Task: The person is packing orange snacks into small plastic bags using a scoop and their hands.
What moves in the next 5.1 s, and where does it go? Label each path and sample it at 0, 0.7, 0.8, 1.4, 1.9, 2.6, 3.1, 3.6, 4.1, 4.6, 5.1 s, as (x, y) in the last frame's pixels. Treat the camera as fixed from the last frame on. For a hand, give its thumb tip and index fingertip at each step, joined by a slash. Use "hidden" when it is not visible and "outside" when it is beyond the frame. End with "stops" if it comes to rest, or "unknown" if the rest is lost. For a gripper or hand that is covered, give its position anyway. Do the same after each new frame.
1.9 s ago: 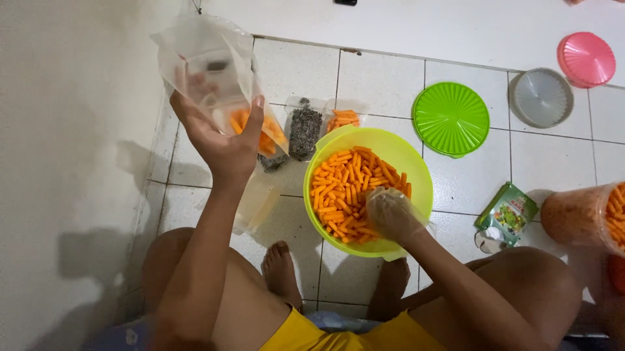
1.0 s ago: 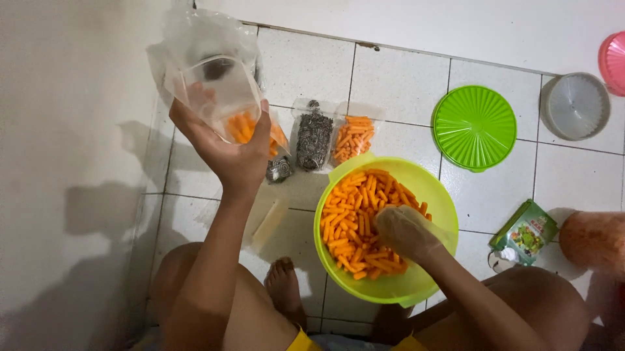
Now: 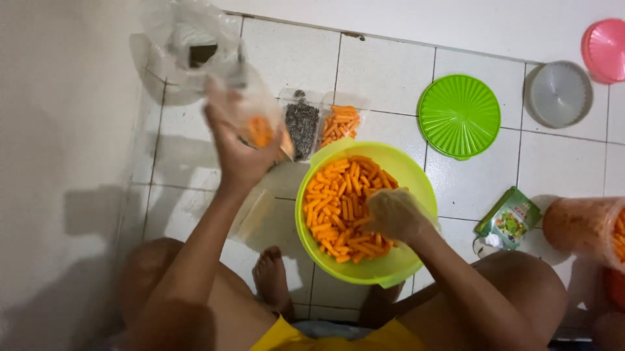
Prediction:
clear plastic pouch with orange snacks: (249, 112) (277, 210) (279, 213) (282, 228) stops
clear pouch of sunflower seeds: (301, 127) (301, 127) (301, 127) (301, 127) (301, 127) (304, 115) (298, 110) (267, 46) (402, 247) (434, 280) (427, 292)
left hand: (278, 134)/(218, 93) (296, 230)/(275, 197) (286, 228)/(280, 203) (238, 217)/(234, 191) (309, 136)/(279, 114) (327, 131)/(281, 115) (313, 130)/(277, 103) (307, 72)/(220, 25) (394, 227)/(353, 146) (392, 212)/(392, 200) (382, 207)/(380, 216)
right hand: (356, 227)/(381, 222) (379, 219)/(389, 219) (381, 217)/(388, 216) (382, 230)/(385, 231) (387, 181)/(382, 188) (315, 89)/(303, 89) (288, 71)/(291, 79) unknown

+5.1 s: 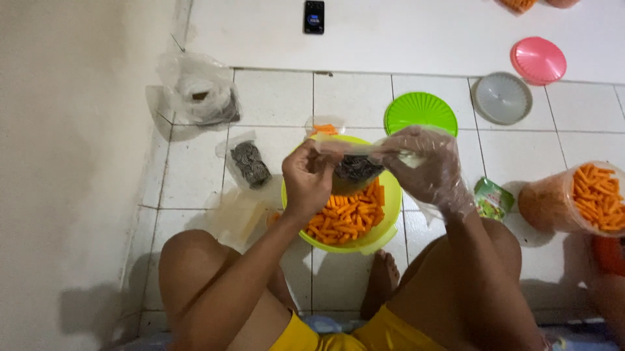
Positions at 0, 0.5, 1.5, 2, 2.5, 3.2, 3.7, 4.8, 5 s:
clear pouch of sunflower seeds: (355, 167) (349, 169) (336, 157) (323, 145) (293, 117) (274, 128) (292, 126) stops
left hand: (337, 152)/(337, 159) (341, 150)/(343, 159) (323, 138)/(323, 149) (301, 122)/(301, 131) (247, 105)/(254, 101) (156, 101)/(159, 89) (198, 102)/(205, 93) (287, 267)/(266, 207) (295, 255)/(271, 203)
right hand: (373, 150)/(377, 149) (360, 158)/(361, 155) (340, 144)/(347, 140) (346, 121)/(343, 120) (304, 79)/(303, 80) (277, 114)/(279, 121) (284, 111)/(289, 84) (351, 212)/(349, 206) (354, 216)/(351, 208)

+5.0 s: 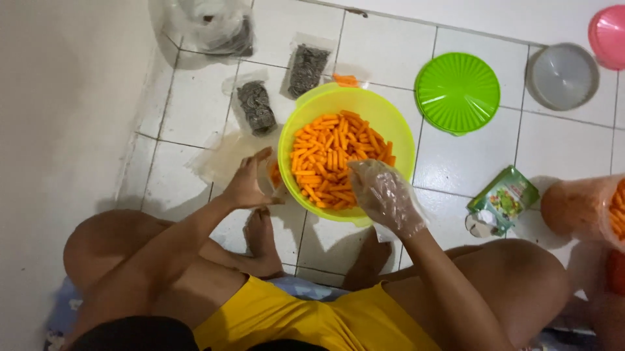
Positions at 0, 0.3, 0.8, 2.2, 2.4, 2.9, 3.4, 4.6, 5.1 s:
clear plastic pouch with orange snacks: (274, 176) (274, 173) (272, 159) (320, 73) (332, 96) (337, 110) (242, 55) (336, 113) (354, 131)
left hand: (281, 207)/(266, 149) (286, 208)/(277, 140) (283, 179)/(264, 139) (344, 90)/(299, 8) (360, 109)/(327, 35) (345, 126)/(318, 45) (270, 69)/outside (347, 125)/(336, 53) (367, 149)/(365, 76)
right hand: (349, 178)/(349, 169) (339, 180)/(338, 176) (329, 170)/(340, 178) (357, 141)/(364, 139) (401, 128)/(410, 121) (362, 127)/(380, 88) (346, 170)/(349, 159) (394, 121)/(393, 114) (399, 141)/(406, 133)

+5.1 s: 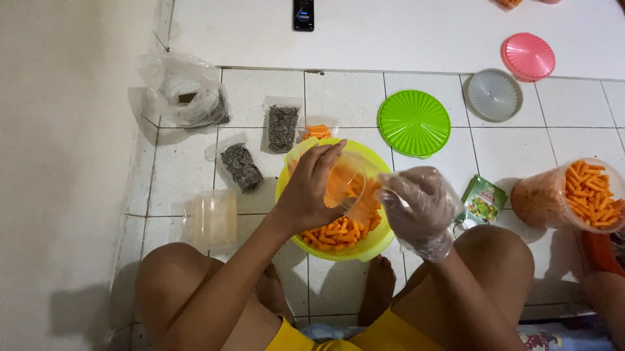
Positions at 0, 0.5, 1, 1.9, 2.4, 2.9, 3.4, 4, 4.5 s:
clear plastic pouch with orange snacks: (342, 183) (282, 144) (330, 170) (339, 176) (348, 179) (310, 144) (295, 143) (294, 168) (315, 171)
orange snack stick: hidden hidden hidden (403, 162) (371, 180) hidden hidden hidden hidden
left hand: (358, 199)/(344, 141) (304, 145)/(256, 95) (343, 188)/(321, 126) (353, 194)/(334, 136) (364, 199)/(353, 141) (330, 165)/(297, 112) (304, 158)/(269, 103) (308, 176)/(278, 124) (321, 184)/(315, 134)
right hand: (384, 187)/(388, 180) (348, 199)/(345, 185) (351, 199)/(350, 208) (401, 164)/(407, 163) (380, 191)/(390, 171) (350, 187)/(347, 170) (339, 193)/(351, 186) (331, 182)/(335, 180) (349, 193)/(354, 170)

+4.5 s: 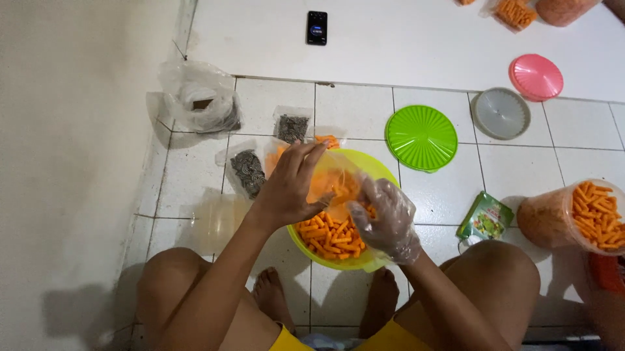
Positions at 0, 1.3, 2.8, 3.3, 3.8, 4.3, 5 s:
clear plastic pouch with orange snacks: (325, 179) (304, 170) (303, 175) (306, 179) (307, 181) (305, 184) (282, 149)
left hand: (331, 193)/(327, 144) (319, 183)/(309, 132) (315, 193)/(312, 141) (317, 195)/(314, 143) (318, 197)/(315, 145) (323, 200)/(324, 150) (305, 168)/(268, 112)
right hand: (358, 203)/(364, 180) (350, 203)/(355, 202) (351, 220)/(353, 223) (340, 213)/(355, 220) (346, 203)/(359, 216) (366, 185)/(376, 198) (353, 186)/(343, 181)

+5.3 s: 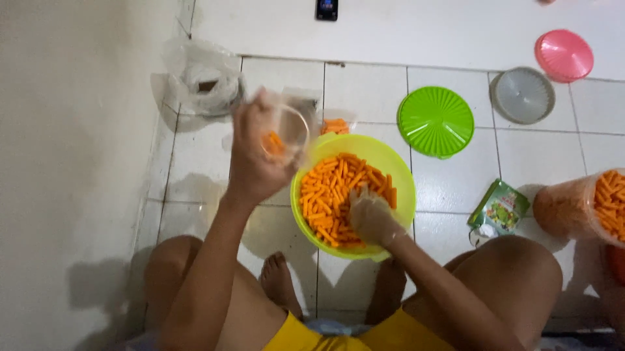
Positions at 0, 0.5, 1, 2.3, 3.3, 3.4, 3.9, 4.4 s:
clear plastic pouch with orange snacks: (283, 135) (316, 159) (314, 160) stops
left hand: (306, 155)/(268, 102) (325, 172)/(308, 117) (323, 174)/(308, 119) (323, 179)/(319, 126) (315, 173)/(302, 117) (315, 174)/(305, 119) (317, 175)/(307, 119) (318, 175)/(311, 120)
right hand: (359, 215)/(354, 196) (359, 205)/(357, 210) (362, 203)/(364, 212) (373, 166)/(380, 160) (358, 216)/(362, 225) (358, 214)/(362, 224) (365, 210)/(369, 217) (358, 215)/(366, 218)

